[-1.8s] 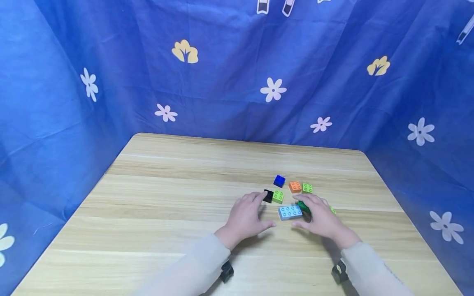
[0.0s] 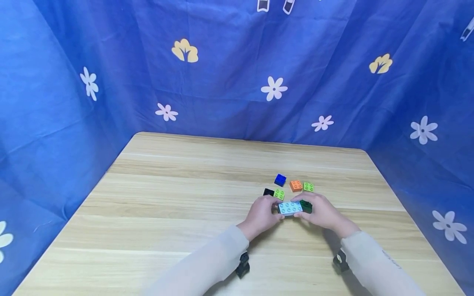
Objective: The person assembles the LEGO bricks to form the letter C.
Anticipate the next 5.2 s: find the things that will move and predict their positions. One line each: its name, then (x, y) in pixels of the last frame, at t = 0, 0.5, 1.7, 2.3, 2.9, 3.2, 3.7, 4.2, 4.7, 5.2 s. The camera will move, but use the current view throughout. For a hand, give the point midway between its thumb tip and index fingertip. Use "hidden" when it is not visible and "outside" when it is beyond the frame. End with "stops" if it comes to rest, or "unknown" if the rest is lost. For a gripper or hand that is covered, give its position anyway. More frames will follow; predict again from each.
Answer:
light blue long LEGO brick: (290, 208) (275, 211) (244, 217) stops
left hand: (271, 211) (256, 213) (224, 219) stops
right hand: (281, 209) (266, 213) (235, 220) (233, 221) (232, 221) (233, 221) (251, 207) (268, 195) stops

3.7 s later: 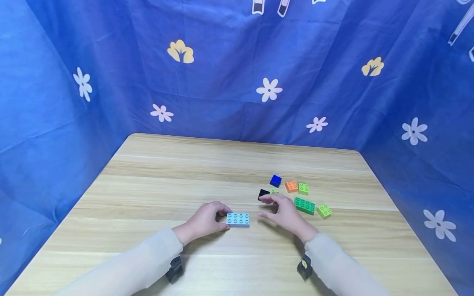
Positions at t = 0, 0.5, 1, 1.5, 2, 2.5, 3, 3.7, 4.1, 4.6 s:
lime green square LEGO brick: (275, 192) (275, 192) (275, 192) (274, 196) (275, 193) (260, 197) (245, 205) (231, 216) (226, 215) (227, 215)
right hand: (247, 207) (264, 196) (265, 196) (263, 197) (264, 195) (250, 199) (233, 208) (219, 218) stops

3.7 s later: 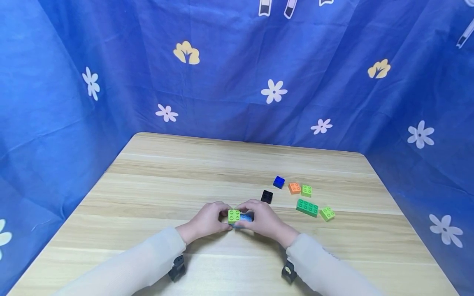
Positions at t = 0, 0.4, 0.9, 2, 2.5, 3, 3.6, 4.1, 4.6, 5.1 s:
black square LEGO brick: (267, 197) (267, 197) (267, 197) (267, 197) (267, 197) (267, 197) (267, 197) (267, 197) (259, 207) (256, 215)
right hand: (222, 218) (218, 218) (218, 219) (218, 219) (227, 212) (250, 196) (256, 196) (255, 197) (248, 207) (245, 217)

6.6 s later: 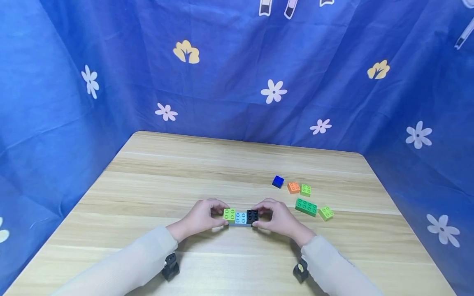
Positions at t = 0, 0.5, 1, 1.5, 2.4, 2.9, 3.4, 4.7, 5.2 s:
lime green square LEGO brick: (326, 213) (326, 213) (326, 213) (326, 213) (326, 214) (328, 212) (315, 204) (248, 206) (233, 209)
right hand: (240, 218) (253, 212) (284, 206) (308, 208) (316, 214) (318, 214) (306, 206) (236, 208) (221, 212)

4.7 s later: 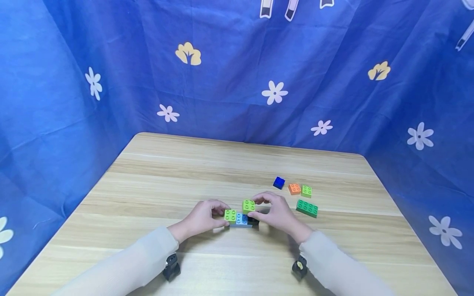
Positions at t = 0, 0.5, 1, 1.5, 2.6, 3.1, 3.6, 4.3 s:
lime green square LEGO brick: (249, 206) (234, 210) (231, 212) (231, 212) stops
right hand: (237, 209) (222, 212) (219, 214) (219, 215) (220, 214) (254, 194) (287, 185) (296, 191)

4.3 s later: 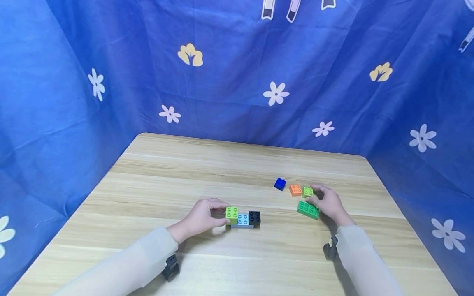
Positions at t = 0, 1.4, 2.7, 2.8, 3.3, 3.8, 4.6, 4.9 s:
lime green square LEGO brick: (308, 192) (275, 187) (233, 209) stops
right hand: (298, 192) (265, 188) (221, 211) (221, 212) (221, 213) (221, 213) (229, 206) (247, 196)

